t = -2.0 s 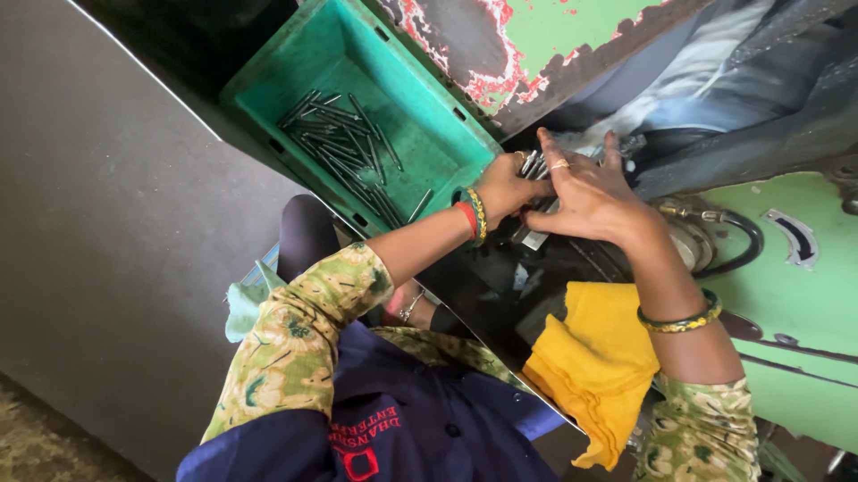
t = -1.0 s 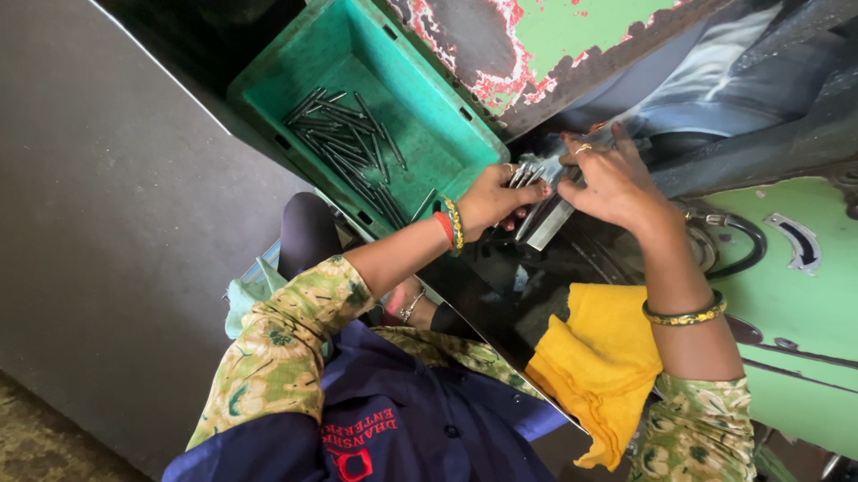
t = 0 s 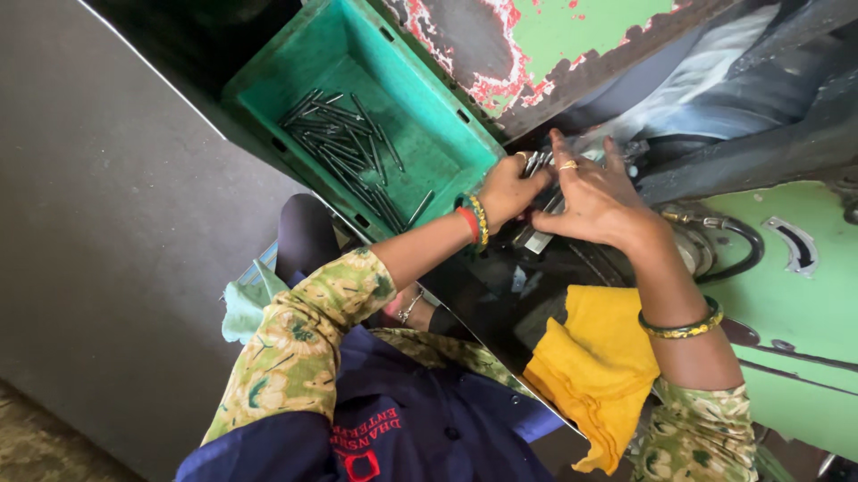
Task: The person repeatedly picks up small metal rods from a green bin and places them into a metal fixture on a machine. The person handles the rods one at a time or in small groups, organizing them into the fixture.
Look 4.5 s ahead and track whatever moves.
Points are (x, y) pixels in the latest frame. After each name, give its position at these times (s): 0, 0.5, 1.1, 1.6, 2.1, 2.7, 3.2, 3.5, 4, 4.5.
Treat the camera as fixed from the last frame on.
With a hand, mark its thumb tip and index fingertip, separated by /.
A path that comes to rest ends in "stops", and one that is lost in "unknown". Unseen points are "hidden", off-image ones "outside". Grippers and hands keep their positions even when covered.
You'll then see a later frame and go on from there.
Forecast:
bunch of small metal rods: (538, 166) (523, 160) (512, 174) (516, 212) (533, 187) (472, 165) (530, 196) (532, 177) (516, 185) (514, 198)
left hand: (554, 171)/(549, 175) (534, 164)/(528, 157) (533, 180)/(528, 165) (540, 228)/(535, 207) (549, 200)/(554, 189) (476, 162)/(479, 141) (544, 219)/(539, 201) (554, 203)/(541, 185) (530, 160)/(521, 143) (510, 207)/(519, 186)
right hand: (538, 222)/(562, 129) (550, 200)/(566, 137) (562, 180)/(563, 155) (577, 168)/(566, 140) (545, 225)/(561, 143) (561, 190)/(569, 142) (570, 177)/(565, 159) (567, 175)/(560, 137) (548, 211)/(571, 128) (556, 195)/(570, 131)

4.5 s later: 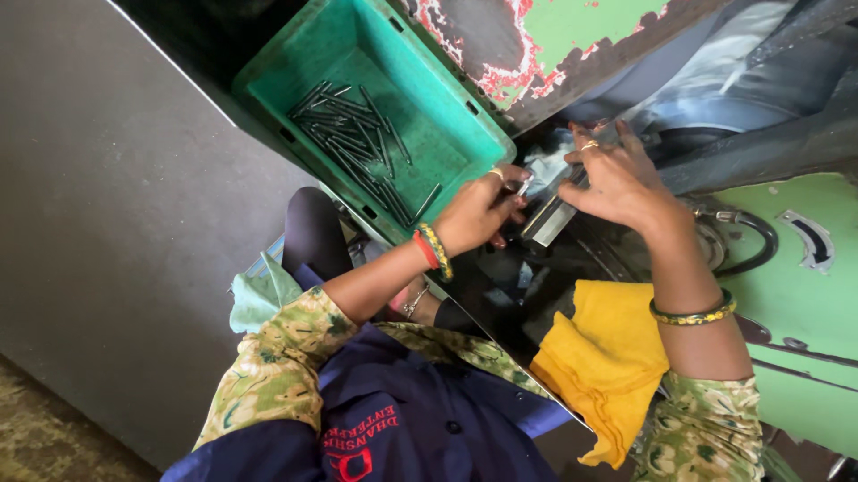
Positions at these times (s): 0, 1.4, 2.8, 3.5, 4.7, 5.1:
bunch of small metal rods: (520, 191) hidden (538, 183) hidden hidden hidden
bunch of small metal rods: hidden hidden hidden hidden (457, 149) (525, 189)
left hand: (516, 201)/(525, 179) (511, 196)/(531, 168) (532, 189)/(531, 177) (486, 174)/(511, 151) (459, 161)/(458, 149) (540, 202)/(537, 198)
right hand: (563, 189)/(578, 124) (555, 216)/(559, 156) (578, 165)/(569, 137) (549, 208)/(549, 146) (575, 181)/(573, 141) (577, 165)/(571, 136)

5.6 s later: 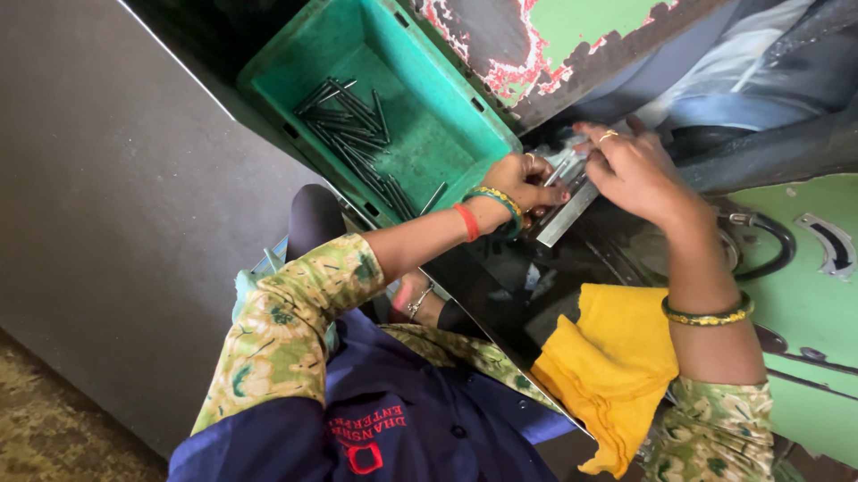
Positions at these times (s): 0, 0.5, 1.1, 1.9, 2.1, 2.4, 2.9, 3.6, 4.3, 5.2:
bunch of small metal rods: (554, 177) (550, 139) (536, 197) (546, 183) (547, 176) hidden hidden hidden hidden hidden
bunch of small metal rods: hidden hidden hidden hidden hidden hidden hidden (462, 178) (528, 152) (578, 137)
left hand: (568, 197)/(558, 193) (546, 153)/(555, 145) (552, 211)/(551, 192) (547, 205)/(551, 175) (546, 198)/(550, 167) (549, 200)/(565, 182) (424, 194)/(426, 190) (434, 177)/(437, 167) (539, 165)/(543, 158) (589, 155)/(586, 155)
right hand: (586, 166)/(581, 121) (563, 197)/(594, 109) (587, 165)/(592, 134) (598, 137)/(591, 114) (599, 145)/(596, 114) (565, 210)/(575, 173) (568, 204)/(562, 158) (578, 181)/(575, 148) (614, 144)/(610, 126) (573, 200)/(614, 94)

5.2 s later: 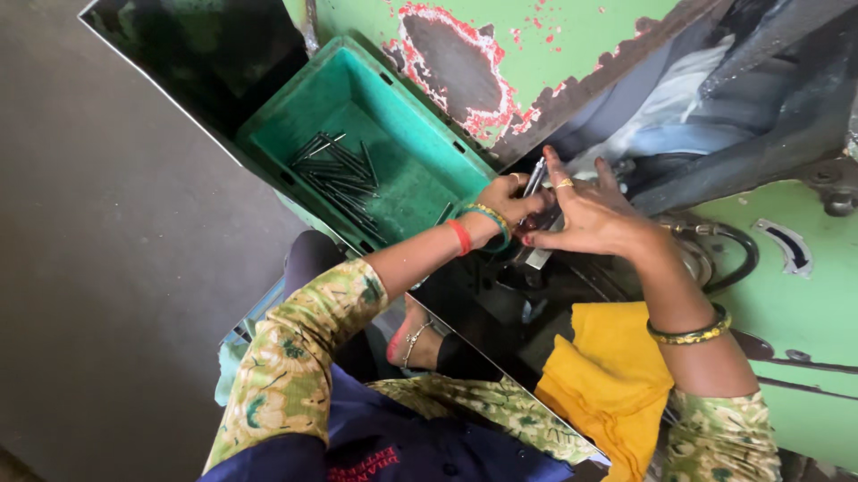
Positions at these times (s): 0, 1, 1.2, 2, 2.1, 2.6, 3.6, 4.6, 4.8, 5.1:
bunch of small metal rods: (532, 183) (496, 177) (511, 207) (543, 207) (535, 196) (516, 231) (525, 232) hidden hidden hidden
left hand: (544, 198)/(542, 198) (502, 195)/(502, 189) (521, 224)/(518, 214) (543, 217)/(537, 206) (537, 207)/(534, 197) (517, 239)/(517, 221) (516, 254)/(519, 228) (361, 218)/(360, 174) (364, 213)/(359, 177) (366, 198)/(365, 178)
right hand: (535, 240)/(557, 146) (560, 199)/(558, 159) (560, 195)/(558, 172) (542, 239)/(550, 154) (543, 238)/(548, 156) (547, 213)/(551, 165) (558, 187)/(546, 164) (540, 227)/(533, 175) (542, 225)/(535, 172) (540, 220)/(536, 169)

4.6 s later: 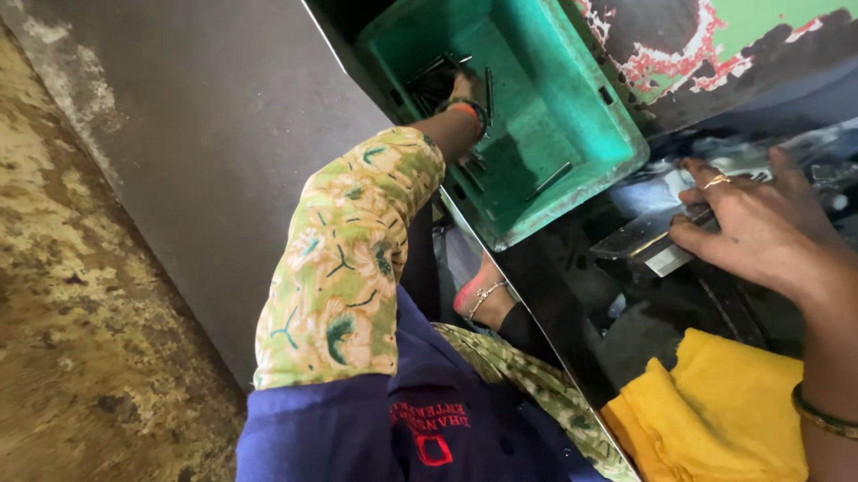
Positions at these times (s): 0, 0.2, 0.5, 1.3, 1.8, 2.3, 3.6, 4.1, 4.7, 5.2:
large bunch of small metal rods: hidden (487, 137) (494, 126) (519, 120) (564, 149) (554, 145) (547, 156) (557, 176) (541, 168) (519, 173)
single small metal rod: hidden hidden hidden hidden hidden hidden hidden hidden (570, 155) (545, 165)
left hand: (464, 156)/(478, 106) (468, 151)/(476, 110) (476, 135)/(481, 112) (507, 123)/(510, 112) (581, 163)/(575, 162) (576, 162)/(569, 154) (562, 142)/(588, 135) (575, 174)/(597, 160) (554, 154)/(577, 148) (511, 171)/(564, 147)
right hand: (678, 230)/(696, 162) (682, 228)/(700, 160) (683, 222)/(705, 156) (699, 212)/(712, 160) (705, 212)/(717, 164) (708, 209)/(717, 163) (744, 187)/(735, 157) (679, 177)/(682, 147) (558, 205)/(558, 176) (541, 183)/(535, 123)

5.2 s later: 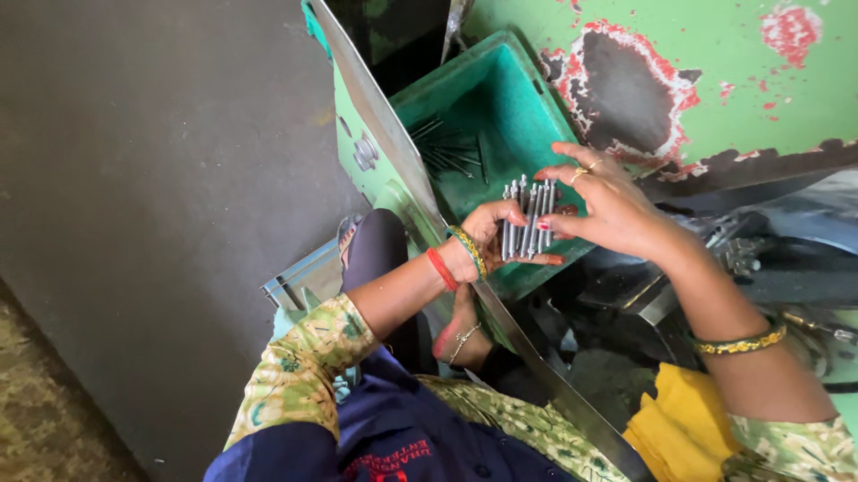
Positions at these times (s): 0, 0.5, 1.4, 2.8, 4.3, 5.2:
large bunch of small metal rods: (527, 218) (521, 213) (547, 180) (631, 237) (613, 250) (569, 196)
single small metal rod: (550, 213) (574, 180) hidden hidden hidden hidden
left hand: (523, 217)/(563, 199) (527, 197)/(561, 195) (572, 159)/(583, 155) (656, 264)/(639, 253) (638, 279)/(626, 262) (582, 193)/(589, 188)
right hand: (546, 228)/(541, 178) (583, 197)/(583, 183) (628, 153)/(622, 128) (669, 256)/(692, 212) (669, 249)/(665, 236) (639, 267)/(662, 217)

